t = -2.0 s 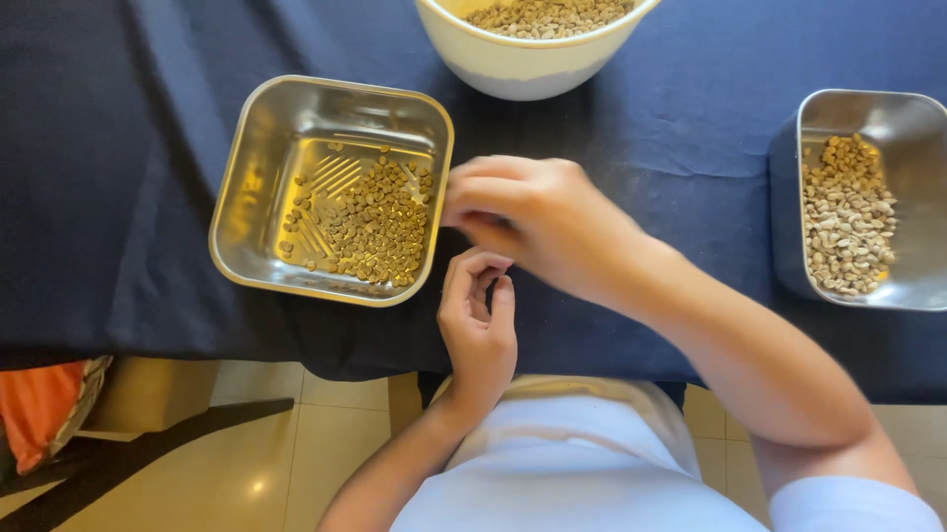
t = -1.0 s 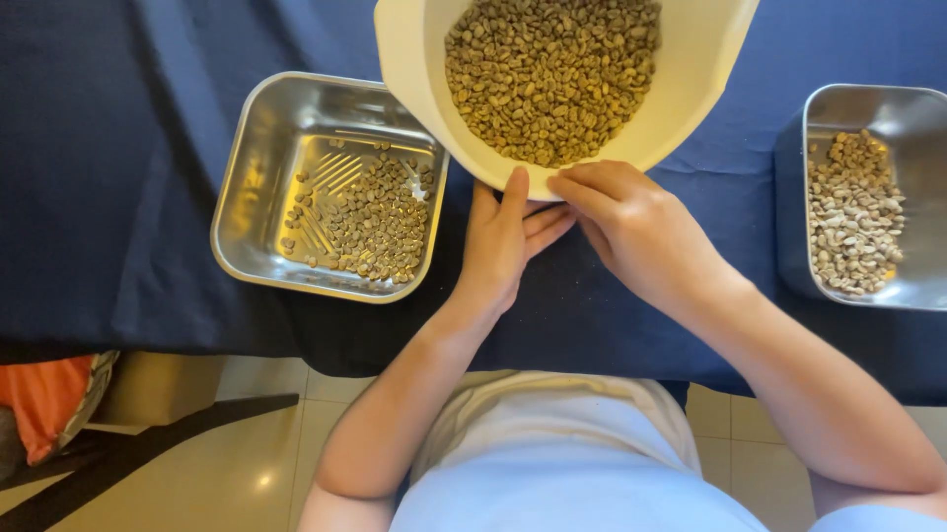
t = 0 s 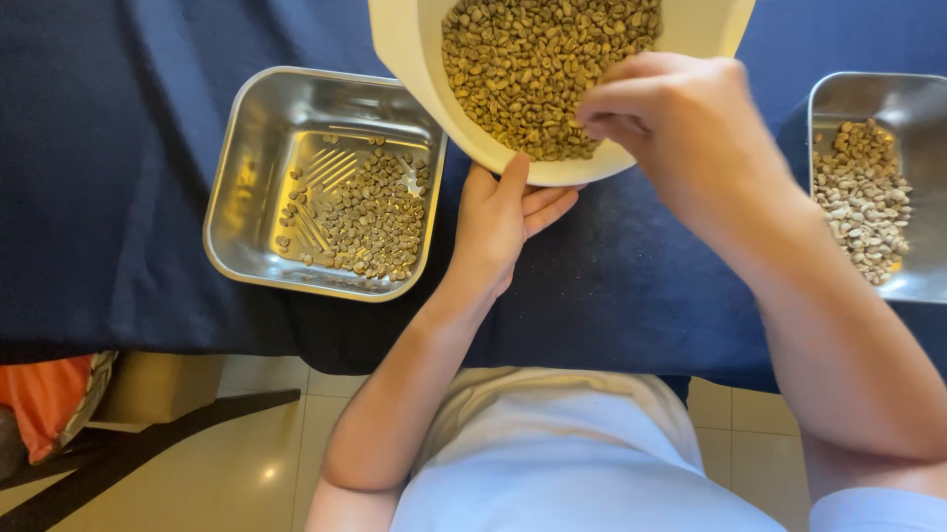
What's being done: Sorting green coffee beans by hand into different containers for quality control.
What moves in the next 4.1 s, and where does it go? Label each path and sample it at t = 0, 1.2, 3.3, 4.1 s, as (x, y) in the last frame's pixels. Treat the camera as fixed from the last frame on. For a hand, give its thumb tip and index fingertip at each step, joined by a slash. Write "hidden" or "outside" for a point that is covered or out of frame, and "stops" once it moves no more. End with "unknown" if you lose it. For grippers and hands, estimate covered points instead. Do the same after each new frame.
white plastic bowl of coffee beans: (555, 77) (538, 46) stops
small handful of green coffee beans: (595, 127) (595, 267) stops
left hand: (523, 155)/(532, 134) (542, 122)/(524, 94) (544, 261)/(559, 249) (535, 254)/(550, 245)
right hand: (584, 124)/(585, 129) (640, 275)/(613, 263) (900, 212)/outside (570, 251)/(566, 252)

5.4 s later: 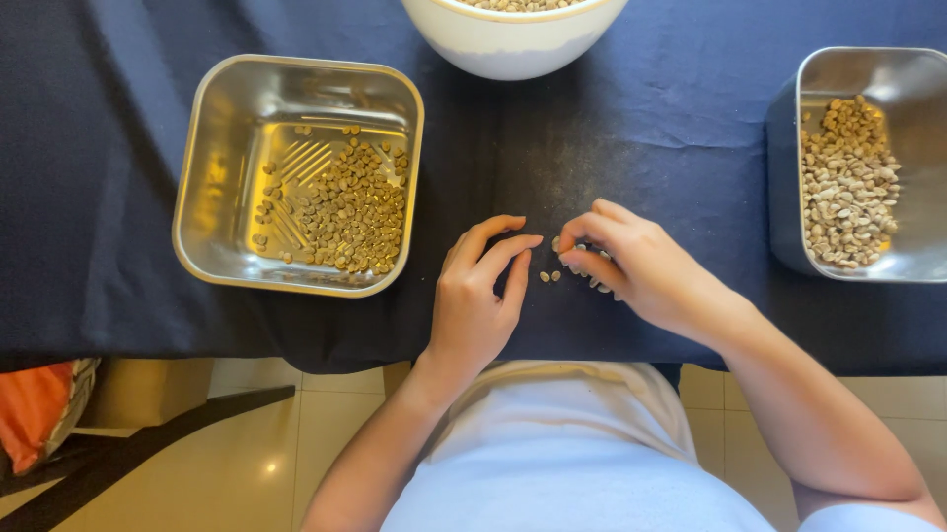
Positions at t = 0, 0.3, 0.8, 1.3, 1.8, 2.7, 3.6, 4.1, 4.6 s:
left hand: (524, 250)/(537, 239) (522, 250)/(538, 238) (524, 250)/(538, 239) (518, 250)/(537, 239) (519, 251)/(536, 238) (522, 249)/(538, 239) (522, 251)/(538, 240) (560, 248)/(559, 240) (559, 250)/(556, 252)
right hand: (565, 257)/(568, 248) (595, 240)/(571, 266) (562, 282)/(566, 270) (609, 225)/(579, 236) (543, 276)/(548, 272) (562, 251)/(562, 241) (590, 212)/(581, 208) (575, 225)/(577, 220) (599, 231)/(590, 224)

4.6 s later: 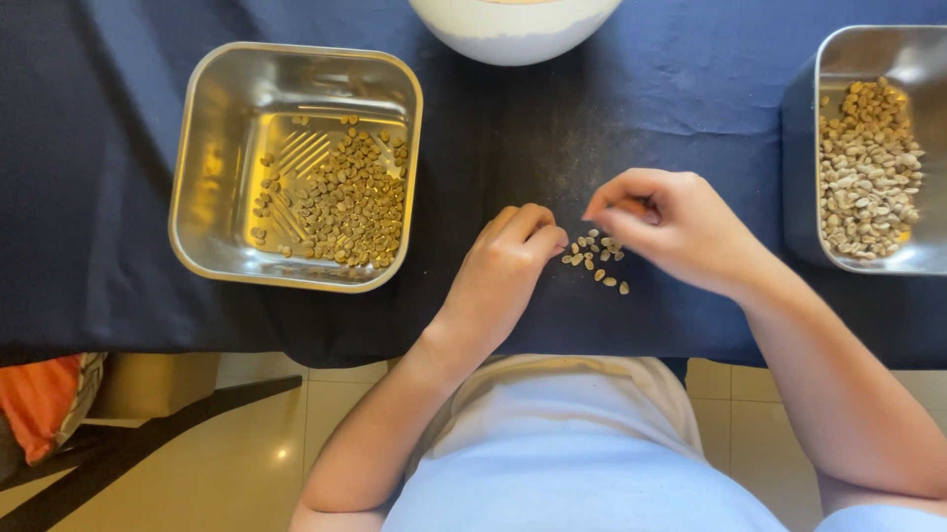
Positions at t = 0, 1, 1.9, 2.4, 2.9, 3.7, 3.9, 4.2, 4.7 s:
left hand: (561, 243)/(557, 245) (501, 232)/(503, 252) (597, 272)/(610, 269) (544, 240)/(557, 225) (541, 246)/(554, 233) stops
right hand: (602, 223)/(593, 216) (614, 233)/(602, 244) (586, 250)/(544, 254) (906, 123)/(882, 111) (650, 227)/(604, 211) (645, 246)/(601, 242) (645, 249)/(615, 239) (879, 191)/(861, 163) (676, 266)/(649, 250)

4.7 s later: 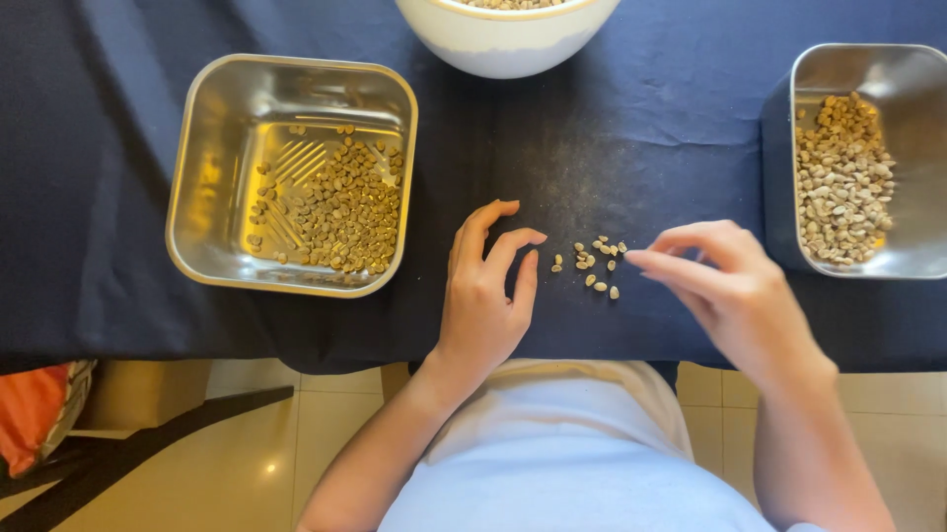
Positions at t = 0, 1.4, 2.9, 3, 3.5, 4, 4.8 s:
left hand: (528, 252)/(540, 240) (528, 249)/(538, 239) (530, 253)/(542, 242) (531, 252)/(543, 241) (531, 254)/(540, 244) (532, 252)/(543, 242) (546, 260)/(546, 251)
right hand: (662, 271)/(635, 256) (631, 269)/(615, 262) (627, 256)/(628, 249) (642, 250)/(637, 248) (649, 273)/(649, 259) (598, 280)/(600, 278) (894, 183)/(898, 142)

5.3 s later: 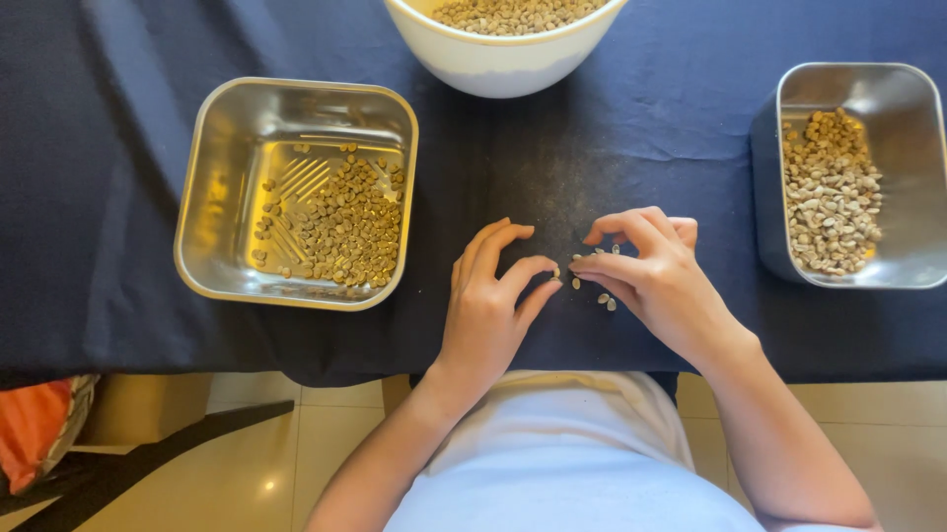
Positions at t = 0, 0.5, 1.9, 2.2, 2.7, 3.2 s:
right hand: (584, 275)/(577, 273) (870, 169)/(867, 164) (613, 270)/(606, 266) (615, 269)/(610, 264) (623, 267)/(614, 265) (553, 273)/(556, 274)

